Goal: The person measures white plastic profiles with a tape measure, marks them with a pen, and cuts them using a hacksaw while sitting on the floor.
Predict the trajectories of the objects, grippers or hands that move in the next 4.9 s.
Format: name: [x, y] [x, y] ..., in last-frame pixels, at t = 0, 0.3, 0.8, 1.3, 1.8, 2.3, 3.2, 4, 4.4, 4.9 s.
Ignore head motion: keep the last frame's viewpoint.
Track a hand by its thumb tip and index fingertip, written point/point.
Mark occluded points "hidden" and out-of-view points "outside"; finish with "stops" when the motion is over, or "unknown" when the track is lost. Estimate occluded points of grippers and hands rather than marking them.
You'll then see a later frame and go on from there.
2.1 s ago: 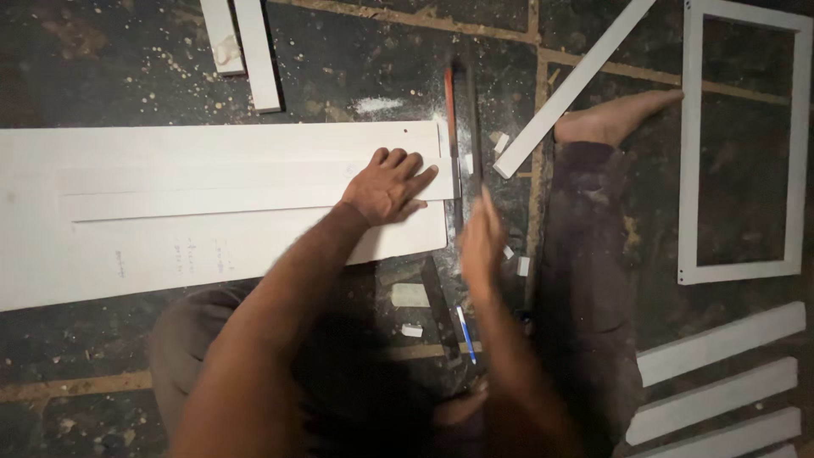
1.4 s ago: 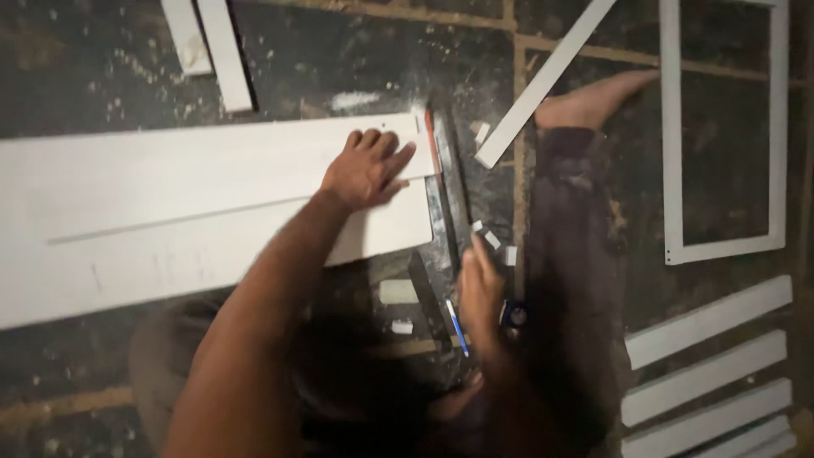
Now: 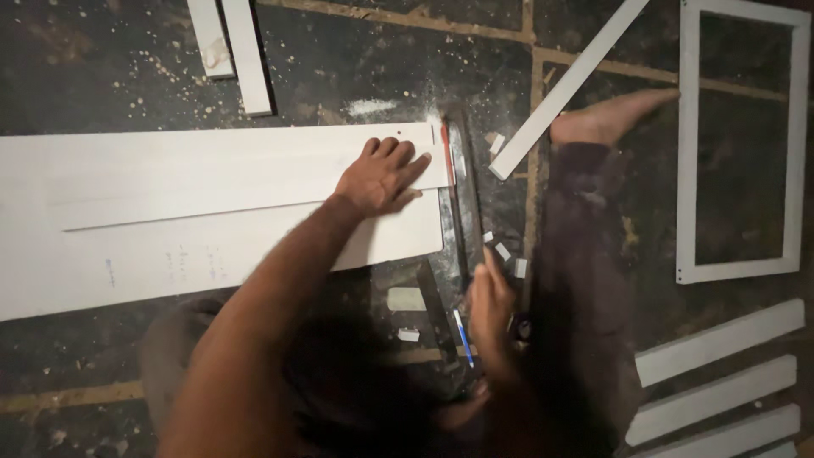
hacksaw with orange and black blade: [466, 209] [449, 107] [453, 169] [462, 207] [458, 189] [452, 173] [453, 193] [450, 151] [444, 115] [450, 175]
flat white plastic profile: [259, 191] [255, 192] [252, 188] [257, 187] [256, 191] [255, 192] [252, 193] [254, 203] [247, 199] [246, 201]
right hand: [480, 266]/[485, 244] [464, 166]/[468, 150] [467, 227]/[472, 206] [475, 262]/[478, 242] [471, 246]/[473, 227] [465, 227]/[466, 207] [469, 252]/[469, 231] [464, 214]/[465, 194] [458, 173]/[457, 162] [467, 237]/[470, 219]

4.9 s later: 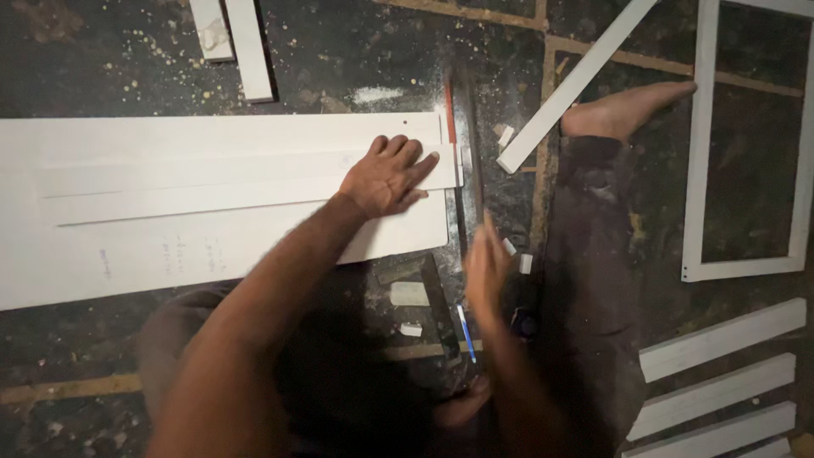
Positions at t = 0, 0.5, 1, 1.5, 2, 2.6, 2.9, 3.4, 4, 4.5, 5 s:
hacksaw with orange and black blade: [467, 165] [470, 200] [470, 187] [470, 153] [465, 131] [466, 165] [465, 106] [514, 154] [559, 194] stops
flat white plastic profile: [258, 187] [260, 184] [260, 183] [262, 183] [257, 182] [256, 180] [255, 176] [250, 176] [241, 199] [245, 219] [246, 218]
blue and white pen: [467, 333] [467, 333] [467, 333] [467, 333] [467, 333] [467, 333] [467, 333] [467, 333] [465, 323] [501, 320] [520, 332]
left hand: [428, 196]/[433, 155] [425, 196]/[435, 155] [423, 197]/[435, 155] [425, 198]/[435, 155] [421, 195]/[433, 154] [421, 193]/[430, 152] [419, 196]/[430, 154] [414, 192]/[425, 152] [400, 202]/[408, 160] [339, 229]/[325, 151] [315, 242]/[294, 170]
right hand: [481, 230]/[486, 211] [485, 256]/[489, 235] [483, 245]/[486, 224] [478, 213]/[479, 191] [470, 201]/[471, 182] [473, 222]/[474, 200] [471, 179]/[472, 158] [499, 200]/[509, 181] [459, 326]/[467, 318] [477, 318]/[484, 319] [486, 315]/[494, 320]

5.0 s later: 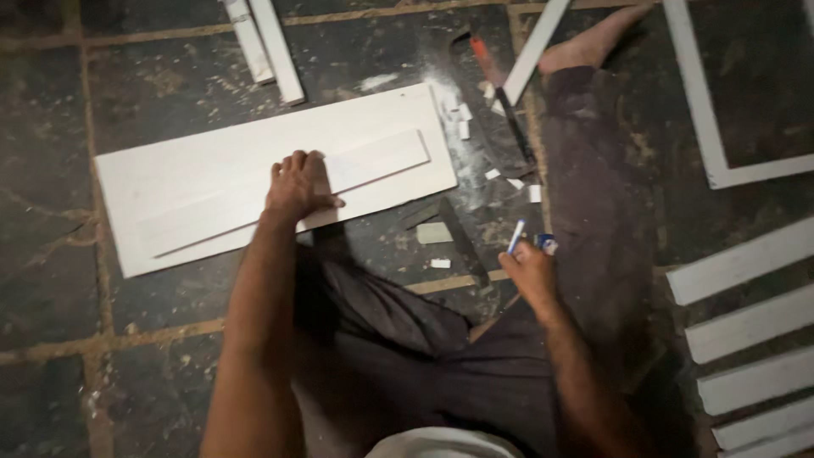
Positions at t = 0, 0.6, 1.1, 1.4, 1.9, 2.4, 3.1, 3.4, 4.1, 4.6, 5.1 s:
flat white plastic profile: [290, 193] [305, 190] [354, 222] [436, 327] [424, 338] stops
blue and white pen: [514, 242] [532, 230] [628, 251] [699, 335] [572, 321] [555, 320] [552, 326] [550, 324] [556, 327] [552, 323] [559, 326]
left hand: [341, 206]/[318, 155] [342, 200]/[317, 161] [386, 238]/[363, 197] [485, 349]/[471, 290] [475, 351]/[462, 300] stops
right hand: [501, 254]/[512, 259] [506, 245]/[512, 253] [588, 245]/[591, 242] [659, 314]/[651, 320] [542, 315]/[547, 310] [529, 312]/[537, 304] [528, 317]/[535, 312] [527, 315]/[534, 309] [531, 318]/[537, 312] [529, 315]/[535, 308] [534, 318]/[539, 314]

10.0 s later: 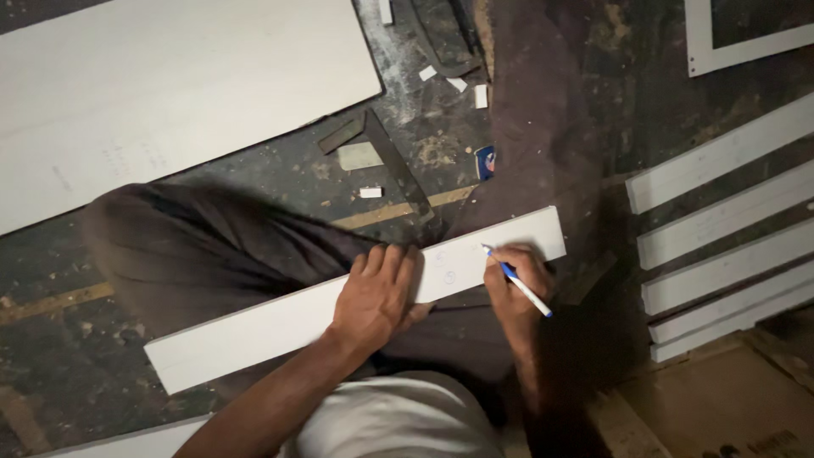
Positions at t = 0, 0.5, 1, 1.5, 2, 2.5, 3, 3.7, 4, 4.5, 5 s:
blue and white pen: [518, 281] [527, 282] [525, 284] [519, 280] [520, 279] [520, 280] [531, 272] [525, 277] [543, 271] stops
right hand: [493, 258]/[498, 254] [498, 259]/[505, 254] [496, 259]/[504, 257] [492, 258]/[500, 253] [495, 258]/[501, 254] [495, 259]/[502, 254] [503, 251]/[509, 248] [499, 256]/[505, 251] [514, 250]/[519, 246] stops

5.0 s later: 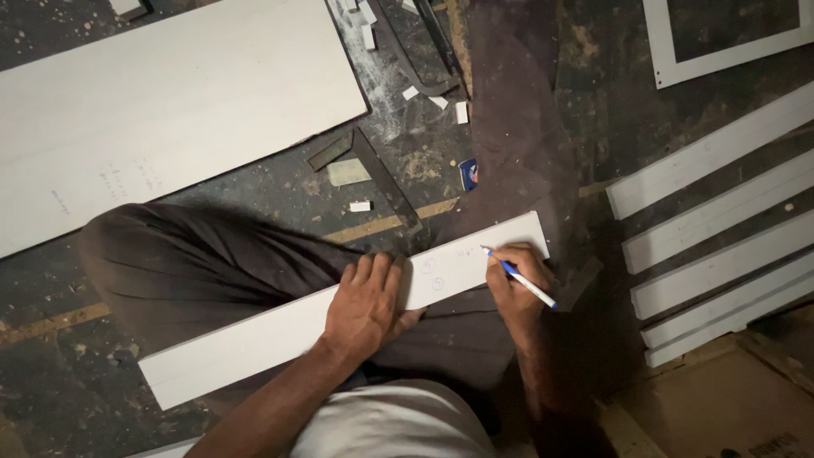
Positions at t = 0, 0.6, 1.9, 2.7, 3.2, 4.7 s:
blue and white pen: [520, 277] [519, 277] [505, 308] [510, 307] [502, 305] [509, 305]
right hand: [493, 256]/[498, 253] [492, 255]/[498, 250] [476, 286]/[482, 281] [481, 286]/[487, 281] stops

